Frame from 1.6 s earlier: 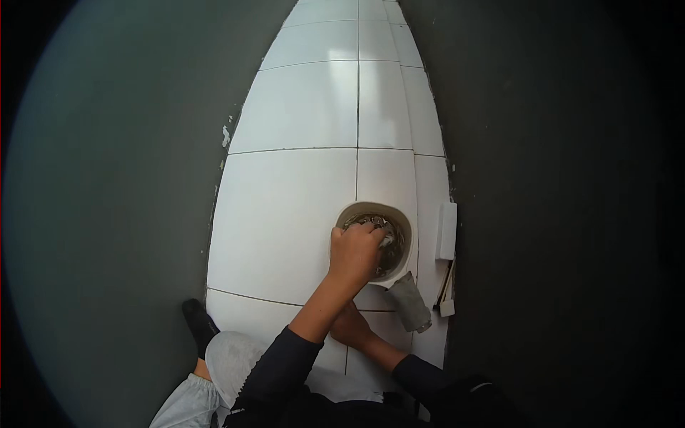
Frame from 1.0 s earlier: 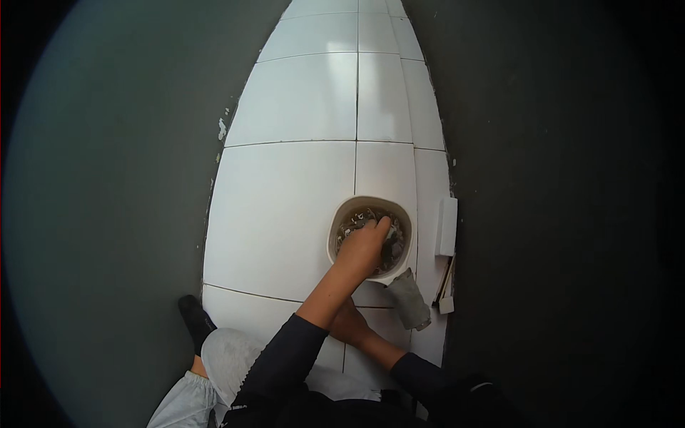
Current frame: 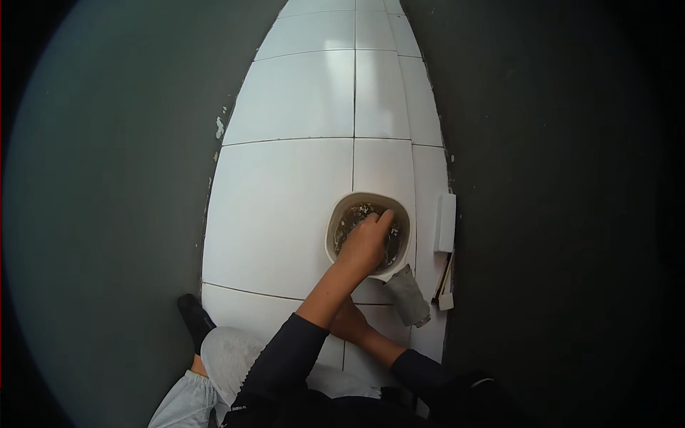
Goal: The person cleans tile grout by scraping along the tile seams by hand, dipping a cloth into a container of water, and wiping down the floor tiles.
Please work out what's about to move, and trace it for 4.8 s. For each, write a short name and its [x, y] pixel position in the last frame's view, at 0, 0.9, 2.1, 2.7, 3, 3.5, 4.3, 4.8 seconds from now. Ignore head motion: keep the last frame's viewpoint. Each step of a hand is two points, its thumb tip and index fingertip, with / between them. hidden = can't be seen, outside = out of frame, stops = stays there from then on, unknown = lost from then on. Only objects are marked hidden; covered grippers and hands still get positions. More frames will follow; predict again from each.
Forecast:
cream plastic water dipper: [370, 234] [370, 234] [370, 234] [370, 234] [370, 234] [370, 234] [351, 235] [278, 234]
small crumpled grey cloth: hidden [389, 232] [385, 234] [372, 228] [363, 223] [289, 300] [295, 310] [276, 318]
folded grey cloth: [408, 296] [408, 296] [408, 296] [408, 296] [408, 296] [408, 296] [369, 297] [283, 298]
left hand: [378, 239]/[386, 220] [391, 242]/[389, 219] [403, 229]/[384, 236] [392, 217]/[382, 229] [367, 238]/[359, 210] [294, 304]/[280, 286] [301, 311]/[291, 297] [273, 320]/[272, 309]
right hand: [327, 311]/[317, 299] [326, 311]/[316, 302] [324, 311]/[319, 302] [327, 308]/[318, 294] [326, 308]/[316, 299] [357, 329]/[353, 319] [395, 281]/[398, 271] [304, 285]/[309, 274]

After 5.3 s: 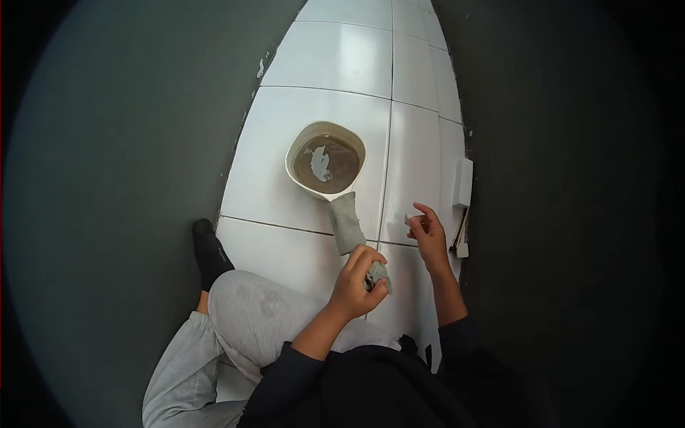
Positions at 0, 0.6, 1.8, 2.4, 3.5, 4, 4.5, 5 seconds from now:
small crumpled grey cloth: [377, 277] [372, 276] [374, 266] [370, 271] [378, 274] [395, 272] [388, 275] [384, 277]
tiny scraper blade: [408, 219] [391, 229] [382, 222] hidden [402, 244] [397, 244] [391, 245] [385, 246]
left hand: [380, 277]/[379, 261] [379, 279]/[368, 267] [381, 269]/[372, 259] [376, 276]/[366, 267] [383, 278]/[376, 267] [401, 277]/[389, 268] [395, 278]/[382, 272] [392, 280]/[378, 273]
right hand: [413, 216]/[412, 207] [393, 234]/[392, 226] [388, 228]/[384, 221] [384, 238]/[381, 233] [404, 244]/[406, 238] [404, 253]/[402, 246] [397, 255]/[397, 250] [389, 251]/[390, 246]

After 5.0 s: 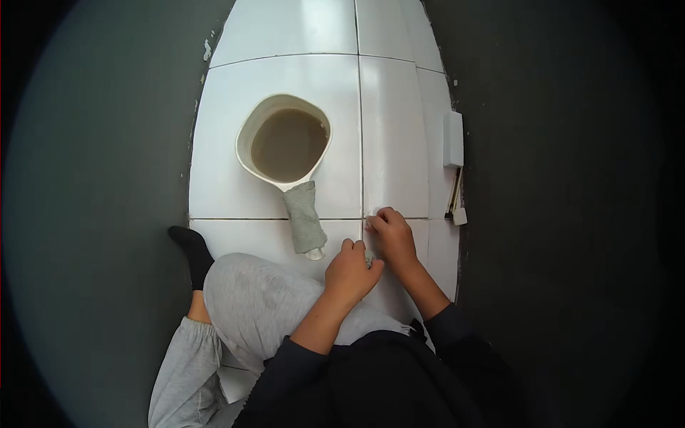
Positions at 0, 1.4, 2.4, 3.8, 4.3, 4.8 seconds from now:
small crumpled grey cloth: [369, 259] [368, 254] [380, 260] [388, 262] [390, 262] [380, 259]
left hand: [377, 261]/[362, 255] [375, 258]/[361, 253] [386, 263]/[375, 254] [393, 268]/[385, 255] [396, 269]/[388, 256] [386, 265]/[374, 256]
right hand: [372, 228]/[372, 223] [369, 227]/[369, 223] [398, 229]/[398, 224] [429, 224]/[431, 222] [408, 225]/[411, 223] [397, 225]/[398, 221]

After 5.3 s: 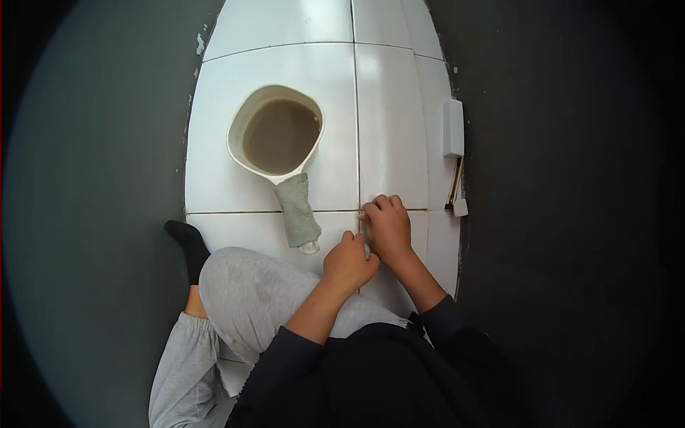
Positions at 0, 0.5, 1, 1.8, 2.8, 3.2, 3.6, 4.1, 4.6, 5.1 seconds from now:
tiny scraper blade: hidden [381, 209] [375, 212] [395, 209] [403, 209] [402, 209] [384, 210] [389, 210] [402, 209] [414, 209]
left hand: [374, 255]/[359, 248] [384, 256]/[371, 244] [384, 258]/[371, 246] [381, 259]/[367, 248] [384, 257]/[370, 245] stops
right hand: [366, 215]/[368, 211] [387, 211]/[383, 203] [379, 212]/[380, 208] [392, 209]/[398, 211] [400, 210]/[404, 210] [404, 209]/[408, 211] [387, 209]/[392, 212] [394, 210]/[398, 212] [406, 209]/[410, 213] [413, 209]/[417, 211]

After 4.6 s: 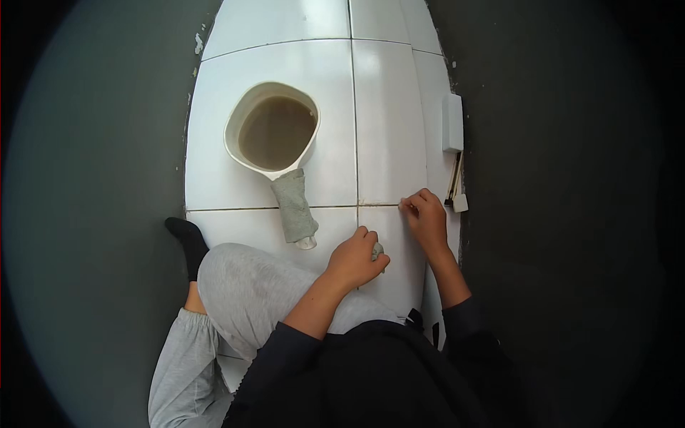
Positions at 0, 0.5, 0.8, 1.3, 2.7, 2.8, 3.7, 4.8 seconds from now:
tiny scraper blade: [400, 204] [413, 204] [384, 205] [381, 204] hidden hidden hidden hidden
right hand: [404, 204]/[408, 208] [412, 204]/[415, 206] [389, 205]/[392, 206] [384, 205]/[388, 206] [429, 194]/[431, 192] [428, 203]/[430, 204] [429, 198]/[431, 199] [421, 210]/[414, 202]

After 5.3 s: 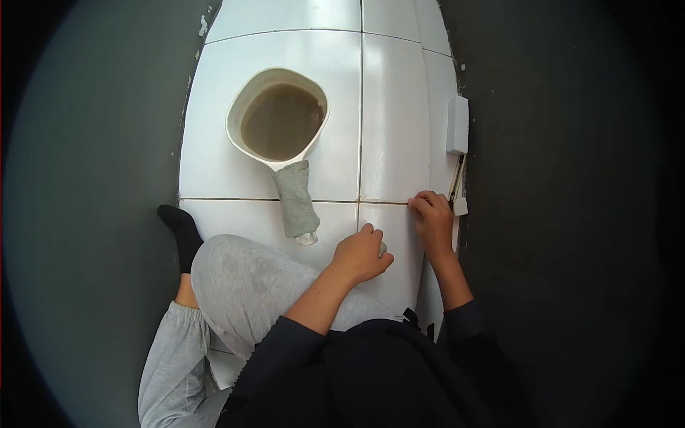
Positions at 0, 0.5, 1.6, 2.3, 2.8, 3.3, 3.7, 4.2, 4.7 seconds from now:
small crumpled grey cloth: [383, 249] [378, 250] [378, 129] [360, 192] [372, 202] [422, 199] [382, 163] [290, 96] [298, 121]
left hand: [387, 257]/[375, 245] [381, 258]/[369, 245] [370, 133]/[377, 120] [356, 205]/[362, 195] [364, 207]/[376, 197] [412, 207]/[425, 200] [445, 212]/[455, 203] [292, 90]/[280, 74] [281, 131]/[289, 112]
right hand: [416, 207]/[412, 201] [409, 205]/[407, 205] [400, 236]/[396, 220] [400, 228]/[400, 214] [412, 221]/[417, 210] [434, 229]/[439, 219] [430, 229]/[441, 220] [426, 229]/[433, 218] [419, 231]/[424, 220]

